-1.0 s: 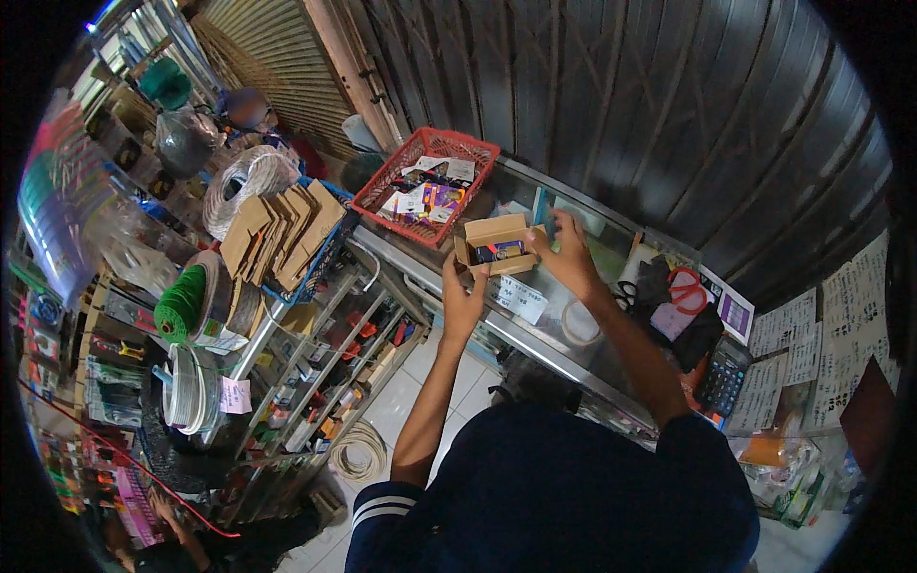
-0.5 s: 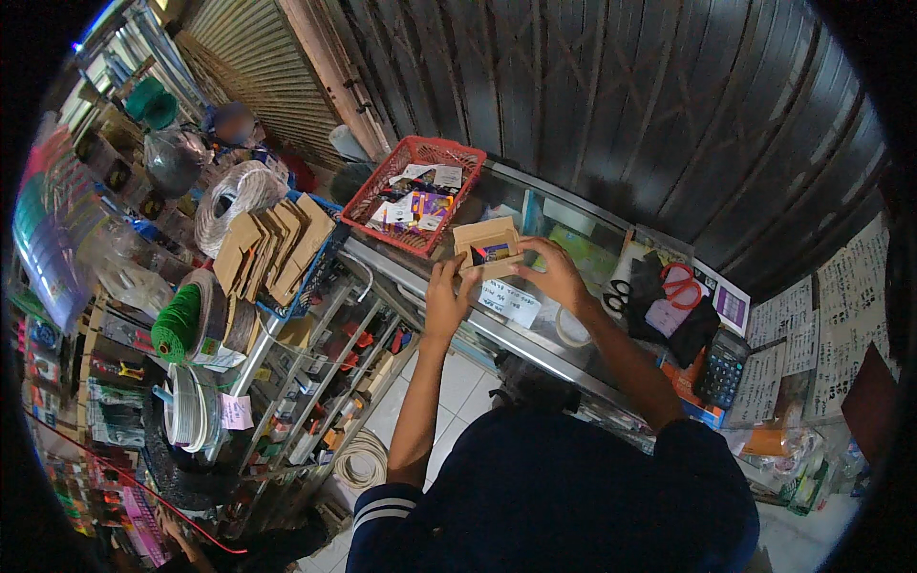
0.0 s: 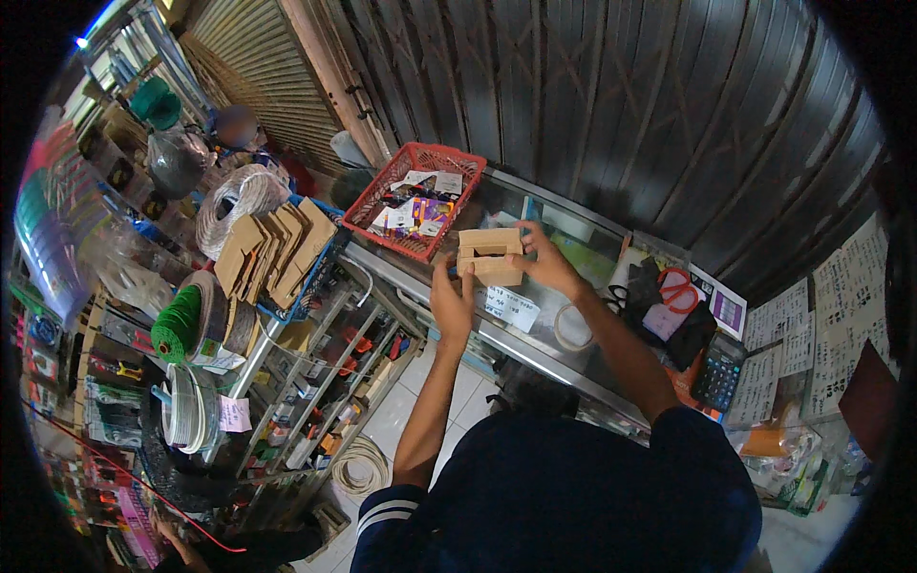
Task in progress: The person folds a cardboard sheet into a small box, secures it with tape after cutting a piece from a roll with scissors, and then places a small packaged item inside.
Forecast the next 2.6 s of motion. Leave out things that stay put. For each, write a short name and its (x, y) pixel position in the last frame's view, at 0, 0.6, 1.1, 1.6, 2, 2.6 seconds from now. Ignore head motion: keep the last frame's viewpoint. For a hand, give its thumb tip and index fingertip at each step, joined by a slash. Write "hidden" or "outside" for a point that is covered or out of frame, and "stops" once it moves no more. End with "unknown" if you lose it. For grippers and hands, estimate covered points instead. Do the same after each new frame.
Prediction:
left hand: (472, 266)/(454, 255) (493, 277)/(481, 251) (487, 276)/(479, 251) (488, 278)/(487, 255) (491, 278)/(486, 258) (495, 296)/(493, 270)
right hand: (510, 259)/(518, 233) (503, 283)/(507, 249) (504, 278)/(500, 256) (505, 278)/(501, 257) (503, 272)/(496, 250) (539, 284)/(539, 270)

